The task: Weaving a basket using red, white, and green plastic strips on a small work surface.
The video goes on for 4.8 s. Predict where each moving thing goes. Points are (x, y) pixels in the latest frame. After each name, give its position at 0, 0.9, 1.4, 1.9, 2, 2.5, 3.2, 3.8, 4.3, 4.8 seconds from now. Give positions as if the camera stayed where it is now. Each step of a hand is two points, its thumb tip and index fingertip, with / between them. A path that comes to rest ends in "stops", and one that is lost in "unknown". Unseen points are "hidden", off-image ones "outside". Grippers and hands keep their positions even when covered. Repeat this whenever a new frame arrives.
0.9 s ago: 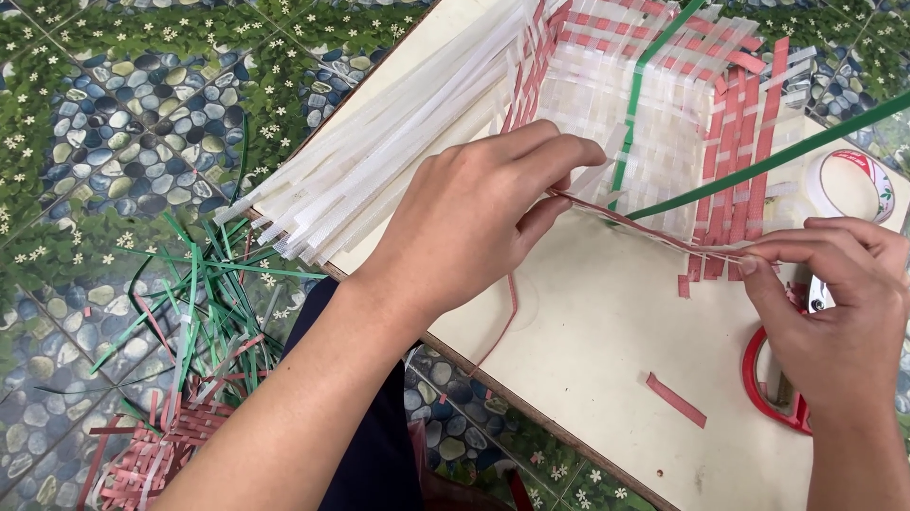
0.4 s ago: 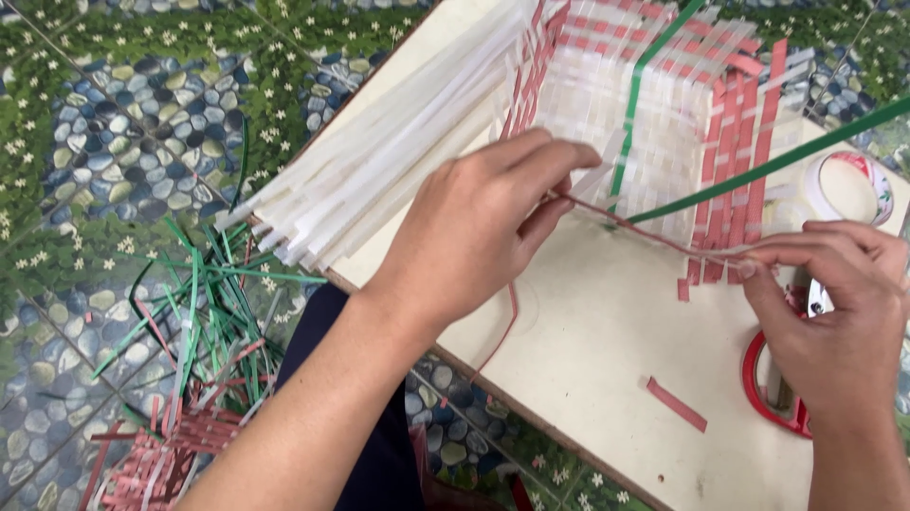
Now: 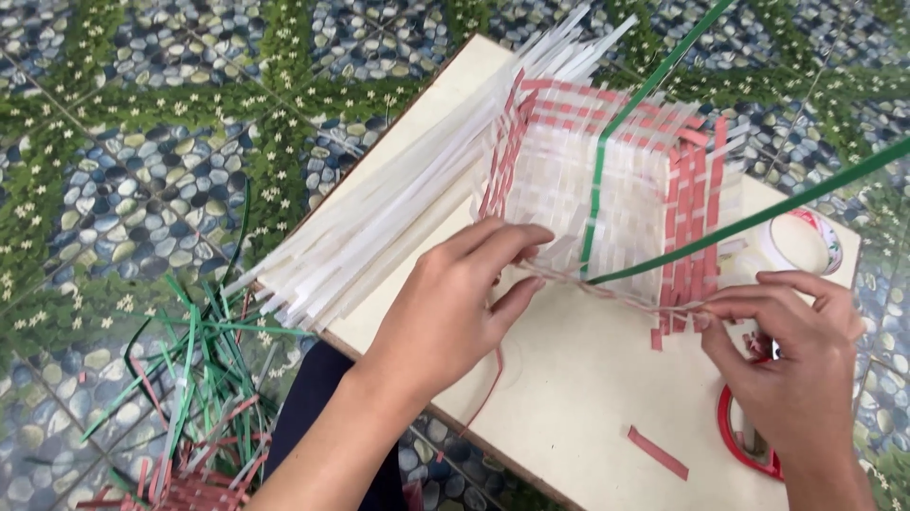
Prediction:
red and white woven basket with green strip: (603, 196) (614, 190) (589, 190) (581, 192) (580, 191) (577, 189) (578, 190) (589, 190) (602, 188) (605, 187)
left hand: (534, 280)/(549, 238) (503, 239)/(515, 227) (463, 231)/(507, 204) (493, 237)/(505, 221) (493, 235)/(503, 228) (488, 228)/(501, 226) (491, 233)/(504, 234) (492, 232)/(507, 229) (497, 236)/(510, 226) (487, 234)/(492, 227)
right hand: (709, 318)/(707, 318) (697, 314)/(698, 316) (702, 314)/(700, 307) (713, 313)/(712, 308) (711, 313)/(711, 304) (696, 305)/(694, 300) (700, 305)/(698, 299) (690, 304)/(690, 291) (679, 304)/(675, 300) (679, 313)/(678, 311)

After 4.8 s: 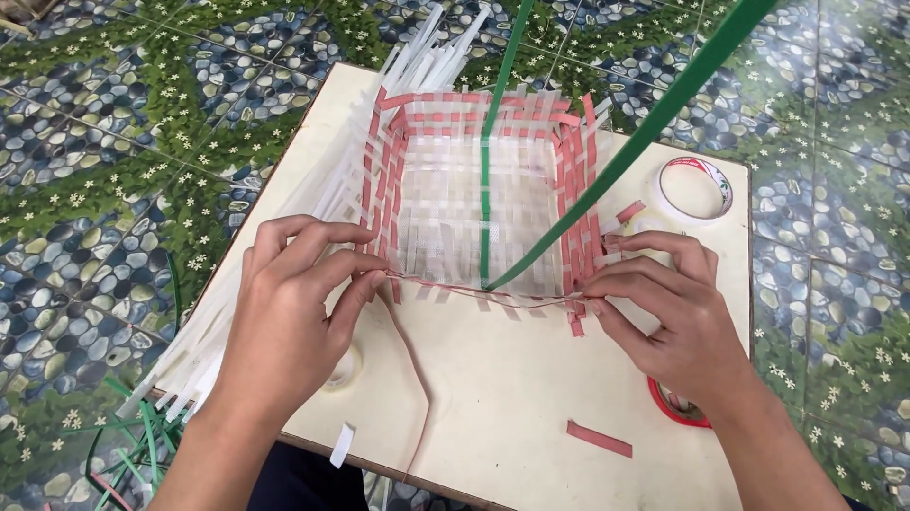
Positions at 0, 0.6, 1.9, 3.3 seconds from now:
left hand: (379, 277)/(382, 269) (385, 282)/(379, 272) (408, 236)/(400, 267) (453, 324)/(451, 295)
right hand: (591, 301)/(588, 300) (590, 297)/(575, 301) (603, 285)/(583, 269) (595, 302)/(584, 283)

